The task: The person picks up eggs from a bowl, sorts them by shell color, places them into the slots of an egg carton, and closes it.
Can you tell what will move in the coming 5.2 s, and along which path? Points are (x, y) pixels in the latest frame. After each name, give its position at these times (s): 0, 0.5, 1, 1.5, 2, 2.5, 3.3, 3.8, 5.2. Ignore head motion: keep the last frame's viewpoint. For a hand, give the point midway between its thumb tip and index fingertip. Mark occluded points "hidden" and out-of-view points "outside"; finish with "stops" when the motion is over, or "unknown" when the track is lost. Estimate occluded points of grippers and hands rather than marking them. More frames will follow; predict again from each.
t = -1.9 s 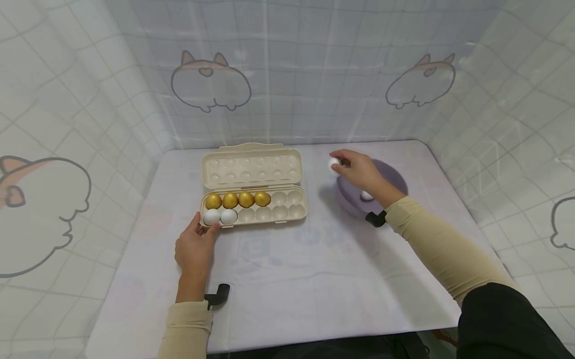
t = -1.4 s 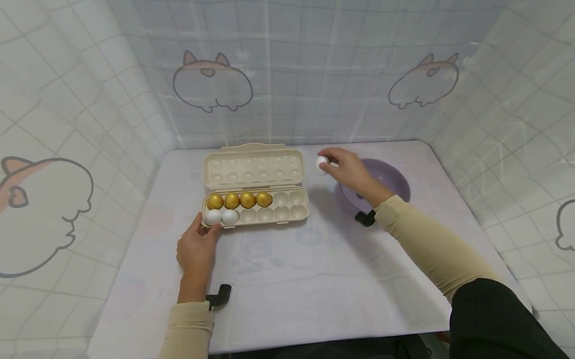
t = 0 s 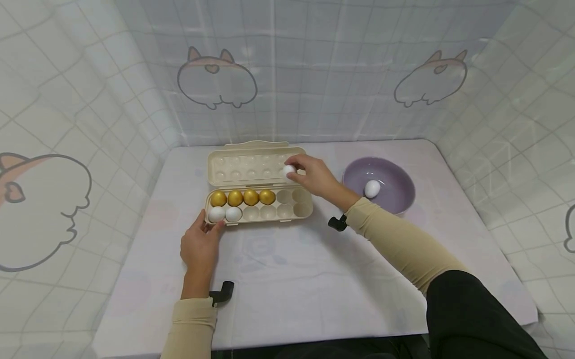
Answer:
white egg: (289, 173) (278, 180) (265, 189) (256, 199) (251, 207) (249, 213) stops
right hand: (278, 170) (267, 178) (253, 187) (243, 200) (239, 207) (238, 216) (239, 207) (269, 183) (358, 180)

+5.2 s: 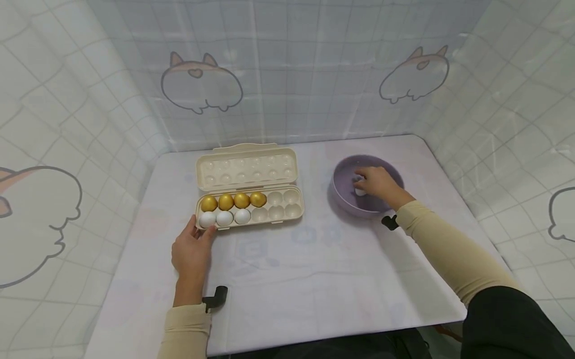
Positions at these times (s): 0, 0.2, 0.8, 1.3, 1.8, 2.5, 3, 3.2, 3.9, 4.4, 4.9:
white egg: (360, 187) (362, 188) (362, 190) (352, 179) (337, 173) (320, 172) (307, 176) (302, 177) (291, 182) (285, 186) (275, 194)
right hand: (347, 178) (351, 182) (353, 186) (342, 176) (326, 170) (308, 171) (294, 175) (290, 177) (278, 182) (272, 186) (262, 194)

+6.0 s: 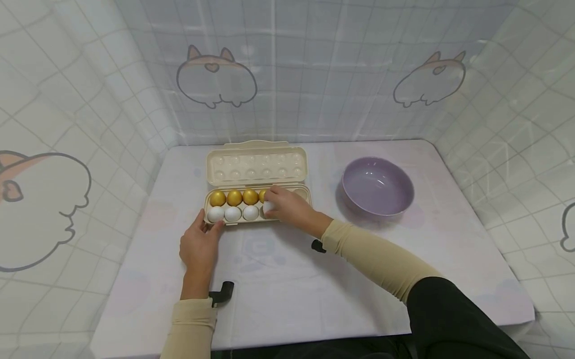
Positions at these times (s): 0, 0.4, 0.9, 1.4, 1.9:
right hand: (256, 211) (254, 214) (266, 183) (296, 150) (290, 149)

